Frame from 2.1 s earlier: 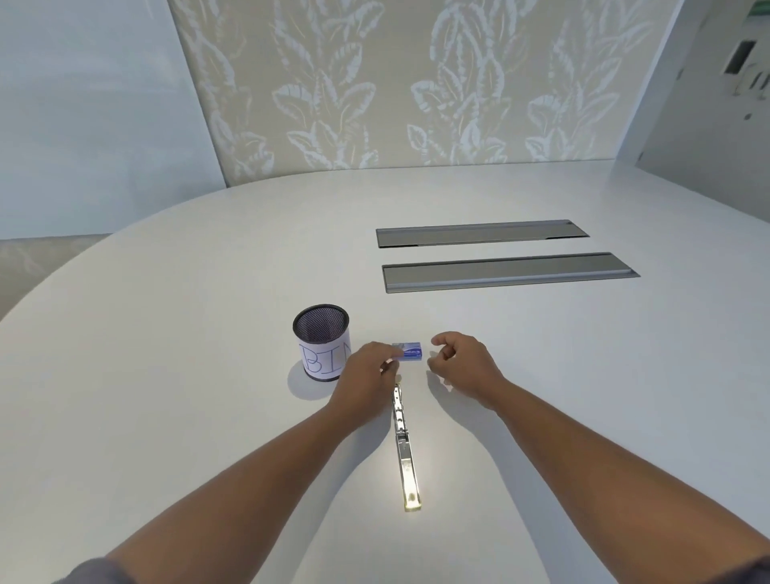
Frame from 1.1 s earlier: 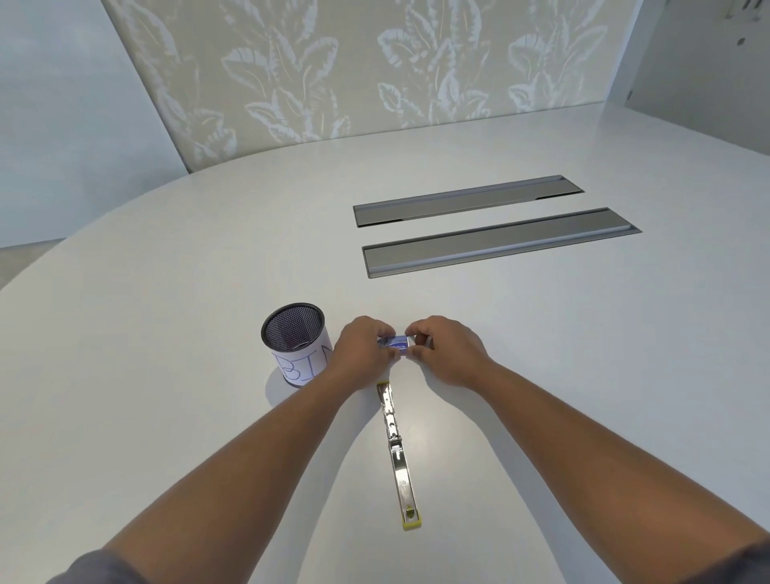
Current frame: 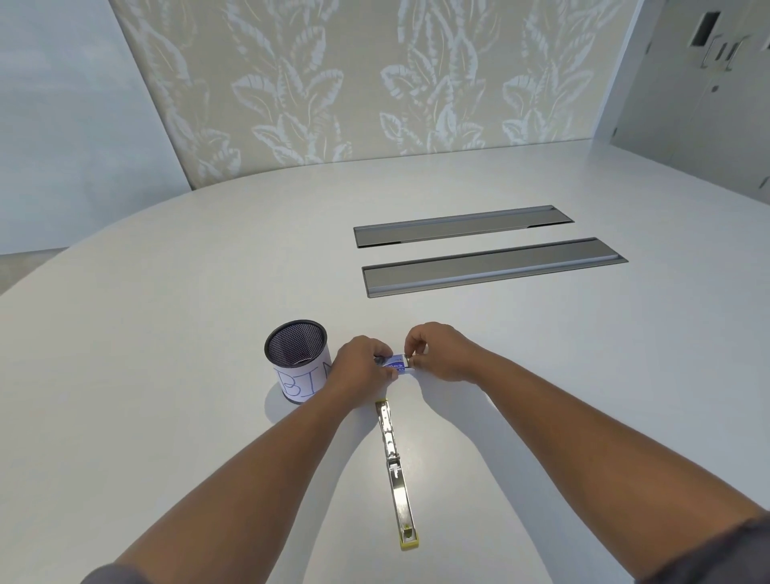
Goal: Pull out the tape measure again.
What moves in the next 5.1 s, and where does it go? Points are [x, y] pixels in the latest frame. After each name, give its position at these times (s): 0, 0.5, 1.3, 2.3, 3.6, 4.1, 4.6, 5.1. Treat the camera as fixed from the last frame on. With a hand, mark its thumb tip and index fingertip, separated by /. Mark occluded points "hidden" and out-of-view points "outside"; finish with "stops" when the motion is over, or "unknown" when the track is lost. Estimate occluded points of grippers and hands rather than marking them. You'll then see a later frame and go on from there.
right hand: [412, 359]/[409, 357] [413, 356]/[412, 353] [416, 349]/[407, 351] [416, 355]/[412, 357] [418, 374]/[412, 357] [413, 372]/[409, 363] [415, 362]/[410, 363] [410, 363]/[404, 363]

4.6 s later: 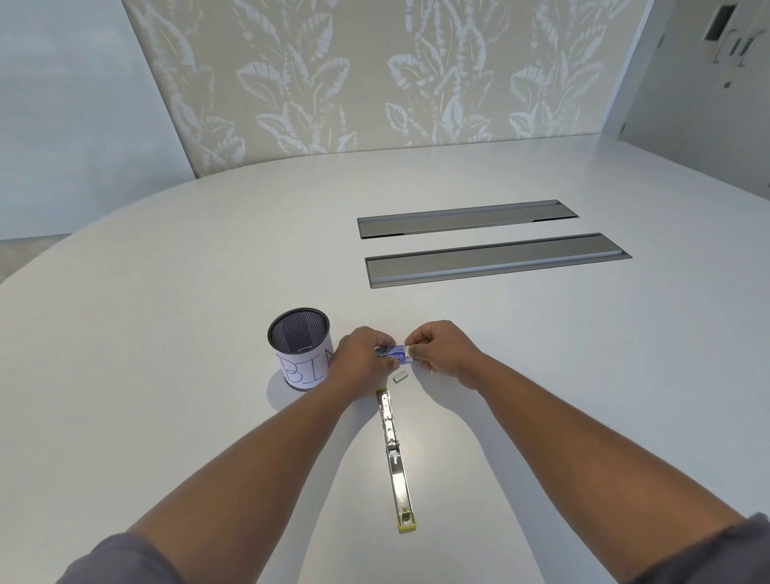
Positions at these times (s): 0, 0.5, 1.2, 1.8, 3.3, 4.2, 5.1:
short strip of staples: [401, 376] [401, 376] [401, 376] [401, 376] [399, 376] [402, 384] [383, 373]
left hand: [396, 360]/[394, 345] [396, 359]/[394, 345] [397, 360]/[393, 342] [392, 360]/[387, 343] [375, 369]/[385, 349] [380, 392]/[382, 380] [379, 383]/[383, 375]
right hand: [416, 352]/[411, 353] [411, 353]/[405, 353] [411, 354]/[408, 350] [413, 356]/[410, 350] [401, 380]/[397, 371] [408, 397]/[407, 386] [388, 382]/[395, 372]

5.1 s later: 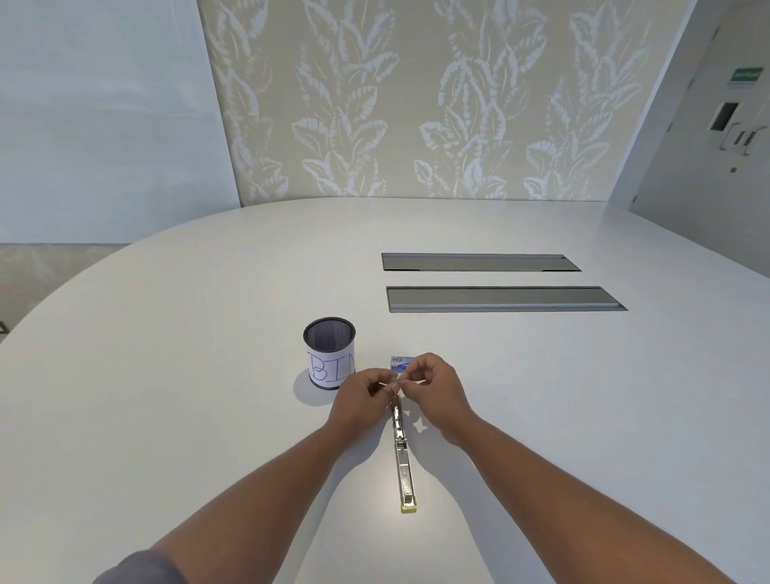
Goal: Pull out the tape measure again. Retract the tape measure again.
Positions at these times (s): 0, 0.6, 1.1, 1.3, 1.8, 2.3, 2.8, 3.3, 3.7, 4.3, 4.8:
short strip of staples: [397, 380] [398, 388] hidden hidden hidden hidden hidden hidden [395, 384] [389, 385] [382, 389]
left hand: [393, 388]/[397, 382] [390, 384]/[392, 388] [380, 387]/[387, 388] [383, 384]/[389, 389] [389, 384]/[391, 393] [392, 398]/[393, 397] [396, 398]/[393, 399] [398, 392]/[392, 397] [396, 390]/[392, 393] [393, 392]/[397, 382] [398, 397]/[398, 390]
right hand: [401, 386]/[408, 378] [406, 395]/[403, 391] [391, 420]/[387, 392] [391, 420]/[394, 403] [397, 420]/[402, 413] [399, 421]/[400, 408] [400, 422]/[395, 408] [396, 435]/[401, 425] [401, 430]/[408, 422] [396, 425]/[408, 419] [394, 422]/[406, 418]

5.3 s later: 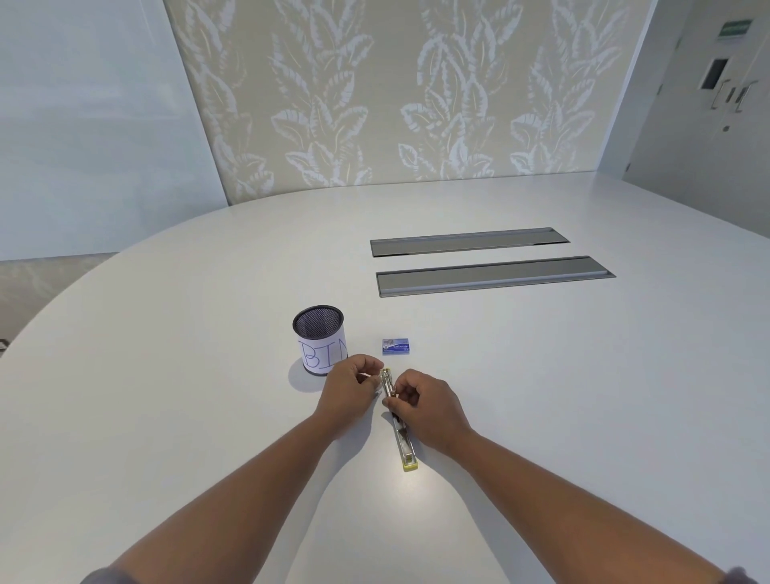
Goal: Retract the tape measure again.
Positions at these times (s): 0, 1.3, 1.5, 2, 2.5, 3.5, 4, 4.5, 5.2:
left hand: [374, 380]/[381, 371] [386, 384]/[392, 376] [386, 386]/[393, 381] [387, 387]/[393, 383] [388, 388]/[393, 383] [384, 394]/[385, 391] [382, 384]/[386, 375] [380, 376]/[383, 377] [382, 376]/[383, 377]
right hand: [386, 401]/[400, 398] [388, 402]/[400, 398] [388, 402]/[399, 398] [388, 403]/[398, 398] [388, 403]/[397, 399] [390, 402]/[399, 398] [389, 402]/[399, 399] [389, 399]/[395, 394] [390, 394]/[383, 387]

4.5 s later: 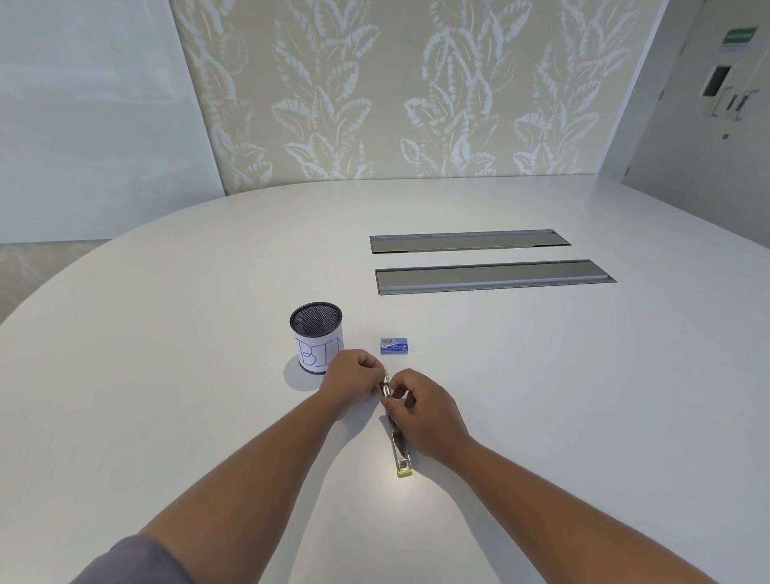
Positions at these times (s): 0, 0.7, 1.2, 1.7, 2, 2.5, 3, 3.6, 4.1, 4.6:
metal stapler with yellow tips: [393, 424] [392, 428] [392, 427] [393, 419] [392, 417] [400, 404] [391, 382] [397, 365] [399, 353] [397, 381]
left hand: [378, 376]/[381, 377] [380, 376]/[381, 378] [383, 377]/[384, 377] [388, 379]/[385, 375] [382, 379]/[385, 375] [389, 364]/[379, 361] [381, 355]/[376, 338] [392, 358]/[394, 343] [390, 347]/[403, 336] [391, 339]/[388, 364]
right hand: [387, 401]/[393, 396] [388, 395]/[380, 388] [387, 397]/[388, 373] [382, 405]/[386, 373] [383, 419]/[379, 364] [395, 407]/[397, 362] [401, 403]/[405, 372] [400, 353]/[400, 349] [385, 370]/[385, 342] [379, 390]/[381, 364]

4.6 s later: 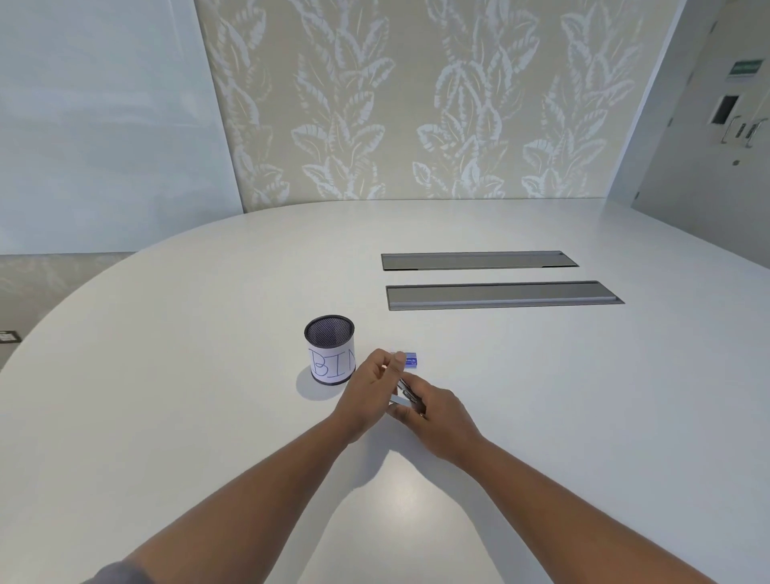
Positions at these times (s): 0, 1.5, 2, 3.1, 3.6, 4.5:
left hand: [401, 352]/[398, 376] [396, 372]/[381, 396] [391, 379]/[386, 397] [386, 378]/[382, 397] [388, 379]/[394, 381] [380, 422]/[380, 394]
right hand: [389, 401]/[391, 376] [396, 407]/[419, 417] [395, 409]/[418, 417] [393, 410]/[417, 418] [396, 402]/[409, 399] [416, 411]/[407, 403]

